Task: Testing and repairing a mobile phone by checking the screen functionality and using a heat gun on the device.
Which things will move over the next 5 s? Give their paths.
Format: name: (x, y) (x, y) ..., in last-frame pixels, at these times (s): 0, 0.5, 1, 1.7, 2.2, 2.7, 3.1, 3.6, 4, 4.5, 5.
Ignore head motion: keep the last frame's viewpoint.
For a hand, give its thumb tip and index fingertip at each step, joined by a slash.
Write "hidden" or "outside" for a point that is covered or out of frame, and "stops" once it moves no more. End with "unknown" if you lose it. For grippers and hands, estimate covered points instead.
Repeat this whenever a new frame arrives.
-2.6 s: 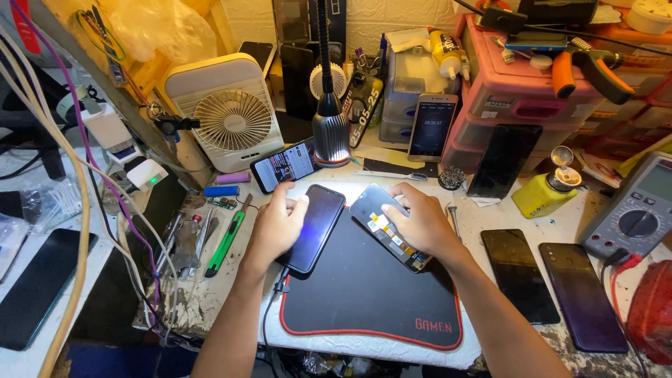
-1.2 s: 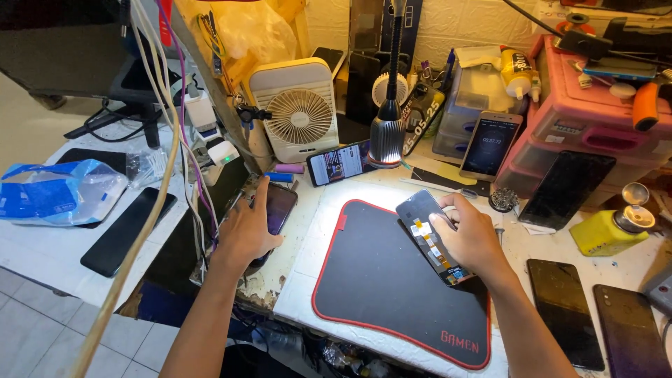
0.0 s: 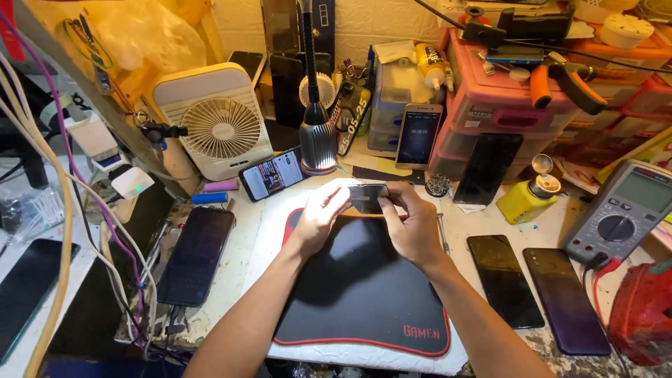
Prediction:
phone screen panel with orange flex cable: (365, 197) (374, 198) (378, 202) stops
left hand: (353, 189)/(361, 179) (370, 209)/(374, 198) (378, 227)/(380, 199) (377, 230)/(379, 202) (379, 231)/(379, 200) (377, 231)/(374, 200) (378, 232)/(374, 203) (378, 232)/(373, 207) (379, 233)/(372, 208) (380, 229)/(377, 195) (377, 233)/(368, 199)
right hand: (383, 200)/(379, 194) (388, 195)/(388, 183) (388, 192)/(392, 174) (377, 208)/(386, 174) (377, 212)/(378, 179) (376, 215)/(381, 184) (371, 211)/(379, 182) (368, 211)/(376, 184) (367, 213)/(378, 187) (368, 207)/(374, 184) (365, 213)/(378, 185)

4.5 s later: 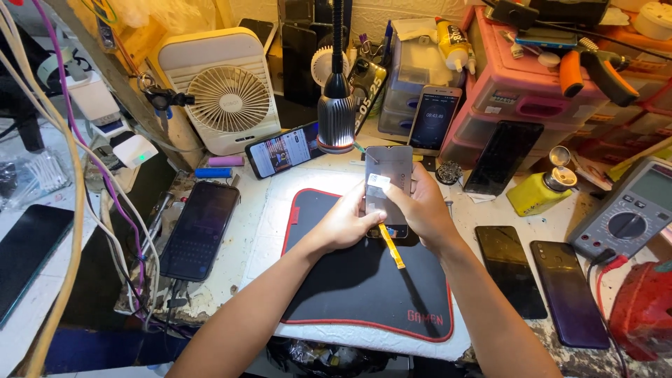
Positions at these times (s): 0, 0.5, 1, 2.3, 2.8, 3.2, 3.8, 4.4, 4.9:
phone screen panel with orange flex cable: (387, 189) (390, 188) (385, 193) (399, 181) (392, 182) (393, 181) (399, 178) (396, 179) (393, 181)
left hand: (390, 213)/(388, 178) (387, 217)/(379, 181) (381, 218)/(387, 187) (383, 209)/(389, 201) (377, 216)/(391, 181) (378, 219)/(393, 182) (383, 214)/(395, 184) stops

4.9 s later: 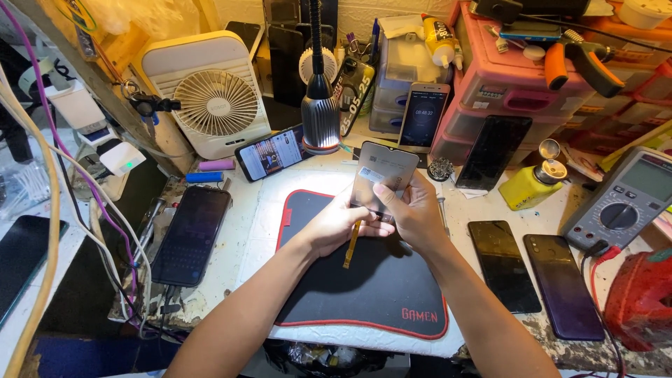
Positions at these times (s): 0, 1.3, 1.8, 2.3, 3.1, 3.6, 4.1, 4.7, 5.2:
phone screen panel with orange flex cable: (382, 180) (375, 185) (374, 185) (375, 184) (377, 182) (394, 170) (386, 178) (372, 189) (385, 181)
left hand: (377, 217)/(384, 179) (368, 219)/(380, 189) (369, 219)/(382, 191) (369, 219)/(381, 190) (367, 218)/(376, 188) (373, 194)/(373, 185) (365, 192)/(369, 193) (353, 191)/(358, 191) (357, 188)/(364, 195)
right hand: (378, 188)/(381, 169) (366, 188)/(369, 183) (369, 190)/(370, 189) (370, 191)/(371, 192) (375, 186)/(372, 180) (393, 181)/(388, 180) (380, 187)/(374, 189) (362, 189)/(363, 169) (371, 180)/(359, 166)

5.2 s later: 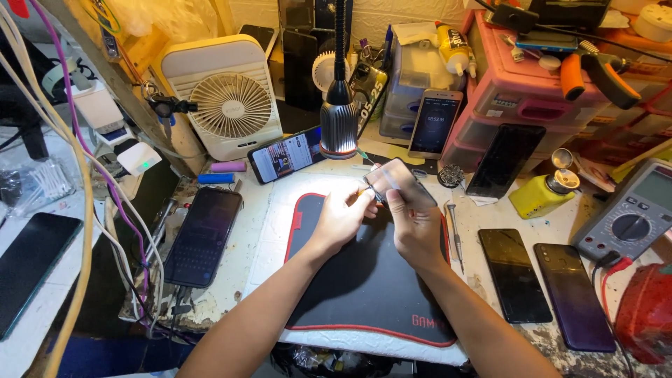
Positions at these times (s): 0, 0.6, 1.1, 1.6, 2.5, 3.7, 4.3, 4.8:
dark smartphone with charging cable: (204, 237) (204, 237) (204, 237) (204, 237) (248, 231) (319, 207) stops
phone screen panel with orange flex cable: (399, 186) (419, 172) (429, 166) (410, 194) (386, 229) (385, 220) stops
left hand: (369, 192)/(376, 199) (375, 195)/(378, 201) (382, 196)/(384, 204) (358, 184)/(363, 196) (268, 231)/(229, 163) (289, 161)/(311, 171) stops
right hand: (387, 184)/(375, 171) (411, 169)/(400, 174) (424, 163)/(423, 150) (408, 184)/(413, 168) (379, 205)/(385, 194) (338, 220)/(319, 205) (331, 234)/(322, 214) (330, 233)/(321, 215)

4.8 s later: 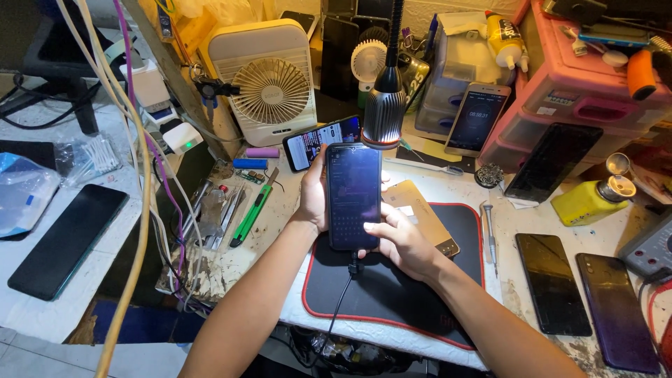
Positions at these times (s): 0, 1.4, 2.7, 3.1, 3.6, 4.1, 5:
dark smartphone with charging cable: (354, 196) (358, 198) (368, 192) (368, 191) (372, 191) (372, 191) (366, 193)
left hand: (328, 146)/(351, 163) (332, 145)/(356, 162) (341, 148)/(369, 142) (351, 172)/(366, 146) (356, 218)/(368, 157) (361, 197)/(368, 157) (354, 167)/(360, 154)
right hand: (361, 226)/(352, 207) (361, 225)/(355, 218) (377, 212)/(365, 205) (378, 214)/(363, 202) (385, 212)/(370, 197) (384, 211)/(371, 194) (374, 222)/(363, 201)

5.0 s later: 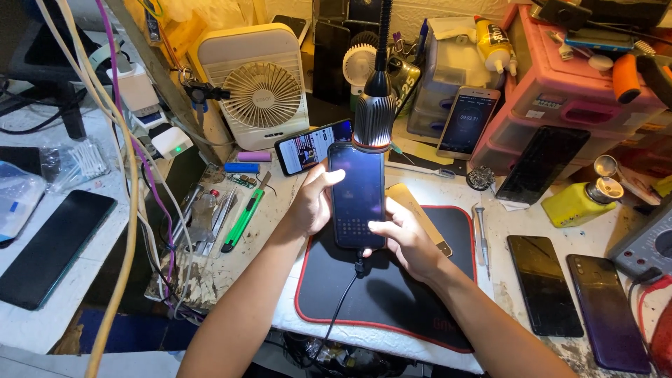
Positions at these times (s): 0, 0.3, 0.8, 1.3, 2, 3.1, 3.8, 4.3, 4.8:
dark smartphone with charging cable: (358, 195) (359, 195) (359, 190) (339, 177) stops
left hand: (345, 170)/(351, 157) (341, 169)/(353, 154) (330, 161)/(369, 159) (305, 151)/(340, 150) (310, 149)/(352, 151) stops
right hand: (366, 224)/(355, 204) (366, 223)/(355, 203) (391, 204)/(362, 189) (438, 245)/(426, 247) (453, 253)/(426, 266) (444, 266)/(442, 254) (448, 265)/(439, 259) (453, 262)/(441, 257) (447, 264)/(438, 257)

